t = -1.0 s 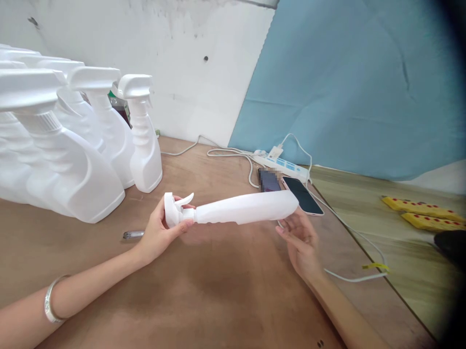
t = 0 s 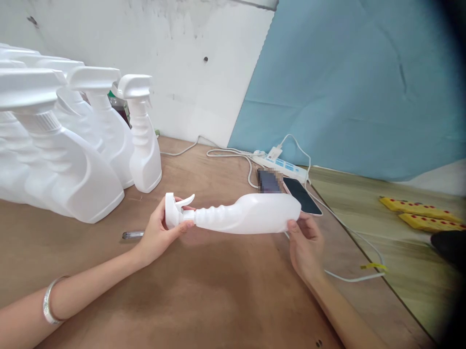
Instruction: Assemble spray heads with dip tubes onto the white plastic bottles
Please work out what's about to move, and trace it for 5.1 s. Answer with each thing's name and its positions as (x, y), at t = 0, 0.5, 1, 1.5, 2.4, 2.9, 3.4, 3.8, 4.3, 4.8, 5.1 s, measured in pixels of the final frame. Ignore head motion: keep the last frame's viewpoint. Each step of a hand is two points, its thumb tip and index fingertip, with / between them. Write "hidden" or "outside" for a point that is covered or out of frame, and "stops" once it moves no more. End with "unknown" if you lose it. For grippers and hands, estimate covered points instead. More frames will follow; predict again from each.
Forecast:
white plastic bottle: (251, 214) (249, 214) (250, 214) (248, 223) (260, 230) (252, 225) (282, 231) (251, 215) (188, 175) (171, 169) (161, 165)
white trigger spray head: (175, 209) (175, 209) (175, 210) (178, 213) (175, 219) (173, 223) (219, 238) (256, 144) (200, 108) (172, 100) (155, 95)
clear-handled screwdriver: (136, 236) (136, 236) (136, 236) (136, 236) (136, 236) (136, 236) (136, 236) (136, 236) (136, 236) (146, 242) (169, 239)
left hand: (194, 220)/(184, 204) (193, 219)/(183, 203) (194, 220)/(184, 205) (196, 225)/(185, 210) (187, 219)/(184, 212) (196, 234)/(181, 221) (236, 239)/(216, 230) (180, 241)/(181, 217) (171, 240)/(174, 213) (163, 237)/(167, 234) (173, 232)/(182, 231)
right hand: (288, 219)/(290, 215) (296, 220)/(286, 213) (293, 220)/(293, 226) (284, 215)/(283, 224) (308, 230)/(307, 222) (291, 223)/(293, 211) (226, 231)/(234, 198) (234, 171)/(249, 162) (180, 145)/(197, 137) unknown

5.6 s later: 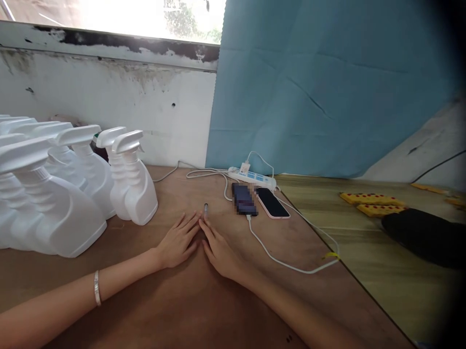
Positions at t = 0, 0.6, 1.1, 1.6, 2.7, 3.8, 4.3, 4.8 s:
white plastic bottle: (140, 192) (140, 192) (140, 192) (140, 192) (150, 183) (177, 125) (181, 133) (190, 139)
white trigger spray head: (127, 142) (127, 142) (127, 142) (127, 142) (164, 132) (258, 138) (268, 139) (274, 147)
clear-handled screwdriver: (205, 213) (197, 189) stops
left hand: (198, 242)/(206, 221) (183, 254)/(192, 230) (181, 255)/(191, 229) unknown
right hand: (206, 240)/(199, 218) (192, 208)/(194, 195) (196, 202)/(197, 192) (194, 199)/(197, 188) (147, 152)/(160, 142) (242, 119)/(241, 120) (253, 121)/(251, 124) (259, 126)/(257, 126)

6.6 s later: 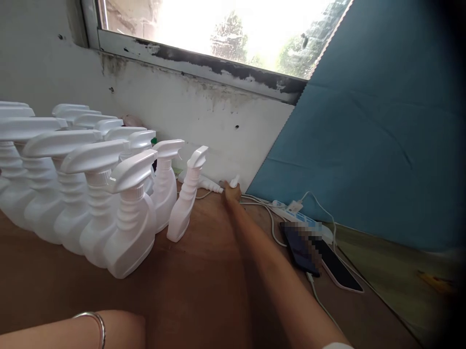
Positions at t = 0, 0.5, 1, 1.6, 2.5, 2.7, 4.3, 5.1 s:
white plastic bottle: (202, 181) (202, 181) (202, 181) (202, 181) (202, 181) (202, 181) hidden (268, 214)
white trigger spray head: (234, 181) (342, 193) outside (224, 313) outside outside hidden outside
thin white dip tube: hidden (278, 191) (285, 234) (299, 326) (247, 305) (235, 300) stops
right hand: (231, 181)/(234, 182) (312, 184)/(311, 179) unknown

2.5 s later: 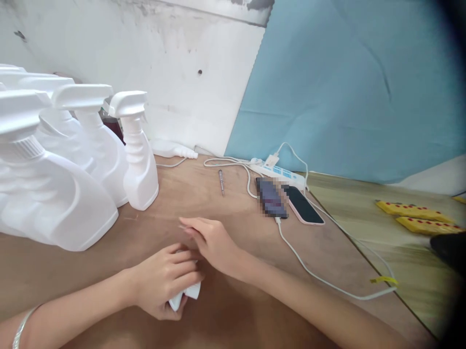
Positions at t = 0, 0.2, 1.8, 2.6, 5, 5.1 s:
white plastic bottle: (169, 149) (169, 149) hidden (238, 170) (245, 172) (245, 172)
white trigger spray head: (183, 293) (183, 316) hidden (187, 298) (187, 256) (187, 257)
thin white dip tube: (212, 251) (202, 250) stops
left hand: (183, 297)/(206, 284) (185, 326)/(202, 301) (202, 285)/(198, 277) (187, 312)/(199, 286) (188, 267)/(198, 253) (188, 268)/(197, 256)
right hand: (192, 231)/(179, 222) (160, 217)/(156, 205) (159, 141)/(163, 133) (243, 181)/(255, 165) (224, 239)/(227, 244) (224, 239)/(227, 244)

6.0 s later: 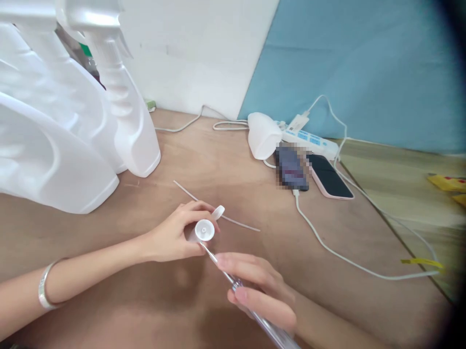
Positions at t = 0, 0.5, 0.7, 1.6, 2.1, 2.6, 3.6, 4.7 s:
white trigger spray head: (205, 228) (203, 239) (205, 241) (204, 243) (204, 245) (195, 227) (315, 232) (325, 270)
clear-handled screwdriver: (248, 301) (224, 279) (217, 278) (258, 234) (248, 225) (257, 234) (315, 324) (230, 257)
white ring gasket: hidden hidden hidden (204, 241) hidden hidden (201, 257) (201, 257)
left hand: (207, 246)/(217, 237) (216, 249)/(211, 246) (218, 244)/(213, 246) (212, 250)/(218, 247) (211, 246)/(211, 246) (209, 238)/(207, 236) (332, 241)/(318, 232) (208, 207)/(213, 184)
right hand: (238, 286)/(242, 299) (224, 272)/(217, 266) (216, 275)/(211, 262) (241, 238)/(242, 233) (248, 219)/(246, 226) (250, 217)/(249, 236) (313, 342)/outside (237, 263)/(234, 250)

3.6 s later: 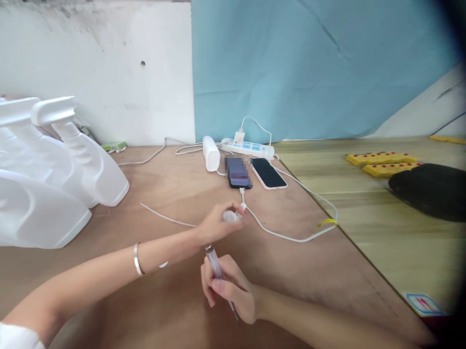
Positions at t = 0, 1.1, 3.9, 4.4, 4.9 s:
white trigger spray head: (232, 216) (239, 241) stops
clear-handled screwdriver: (220, 276) (179, 253) (187, 255) stops
white plastic bottle: (97, 170) (97, 170) (154, 161) (172, 168) (170, 165)
white spray head with dip tube: (54, 111) (54, 111) (280, 183) (260, 198) (256, 200)
left hand: (246, 220)/(241, 217) (167, 218)/(170, 199) (148, 173)/(138, 165) (158, 166)/(152, 165) (166, 180)/(161, 166)
right hand: (210, 285)/(215, 301) (185, 255)/(185, 246) (285, 179)/(283, 185) (264, 192)/(254, 207) (259, 196)/(250, 210)

